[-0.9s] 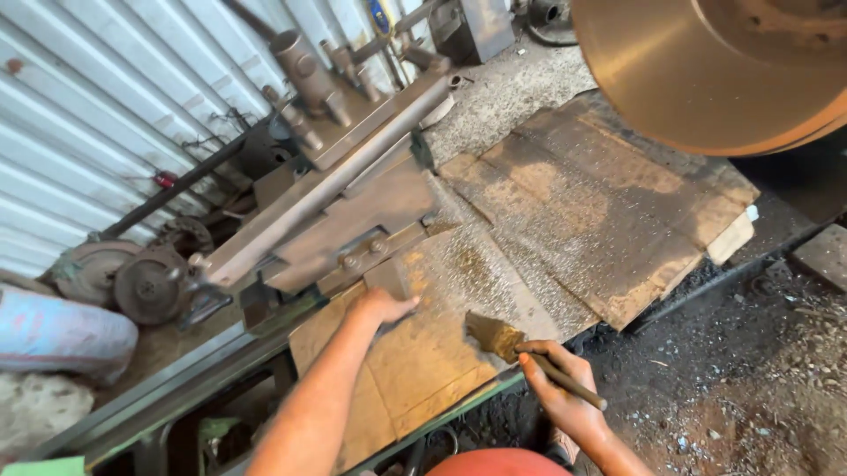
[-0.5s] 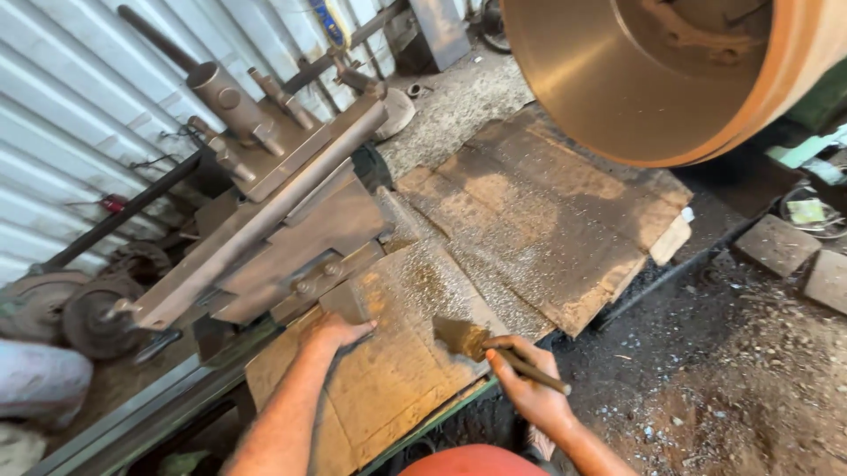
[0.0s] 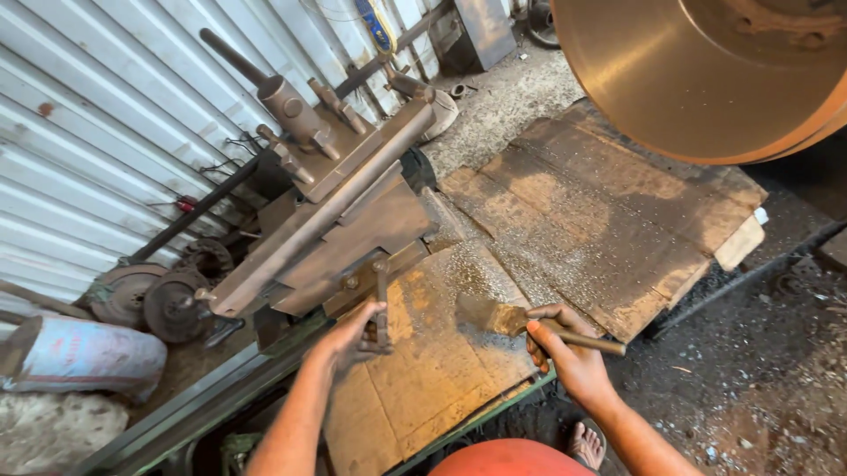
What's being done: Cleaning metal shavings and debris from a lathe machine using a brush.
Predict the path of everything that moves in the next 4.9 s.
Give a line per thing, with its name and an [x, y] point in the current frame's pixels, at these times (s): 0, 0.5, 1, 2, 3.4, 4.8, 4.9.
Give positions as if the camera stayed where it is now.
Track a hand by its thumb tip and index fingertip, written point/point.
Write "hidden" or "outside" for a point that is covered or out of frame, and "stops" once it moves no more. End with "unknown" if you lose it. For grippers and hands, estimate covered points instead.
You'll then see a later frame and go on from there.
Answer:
wooden-handled paintbrush: [533, 325] [610, 253] [615, 312] [646, 314] [616, 373] [572, 318] [569, 305]
notched rectangular metal plate: [379, 304] [481, 330] [524, 294] [530, 333] [523, 328] [539, 337] [534, 328]
left hand: [386, 309]/[387, 331] [458, 336]/[482, 353] [476, 296]/[535, 322] [519, 364]/[516, 366] [478, 331]/[537, 355] [502, 321]/[544, 330] [497, 317]/[545, 326]
right hand: [534, 326]/[529, 317] [598, 258]/[597, 255] [638, 303]/[629, 296] [636, 308]/[631, 309] [640, 353]/[631, 352] [559, 333]/[559, 311] [547, 327]/[555, 299]

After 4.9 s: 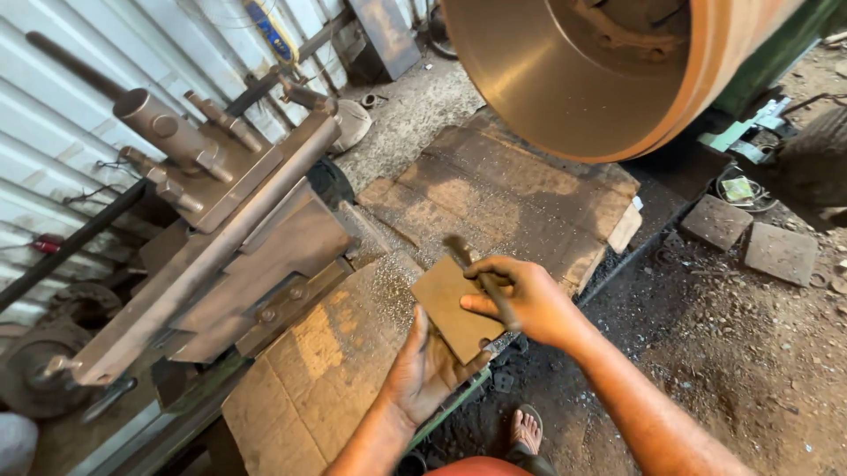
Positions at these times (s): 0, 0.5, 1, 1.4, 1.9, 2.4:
wooden-handled paintbrush: [482, 279] [541, 318] [544, 268] [527, 318] [523, 245] [503, 326]
notched rectangular metal plate: [457, 309] [440, 308] [441, 332] [427, 353] [385, 360] [289, 335]
left hand: [421, 309]/[470, 303] [402, 306]/[445, 297] [394, 320]/[443, 310] [407, 340]/[443, 359] [388, 349]/[419, 355] [249, 330]/[290, 313]
right hand: [465, 306]/[469, 277] [540, 308]/[539, 314] [522, 271]/[524, 276] [519, 304]/[517, 321] [511, 254]/[514, 254] [504, 331]/[506, 325]

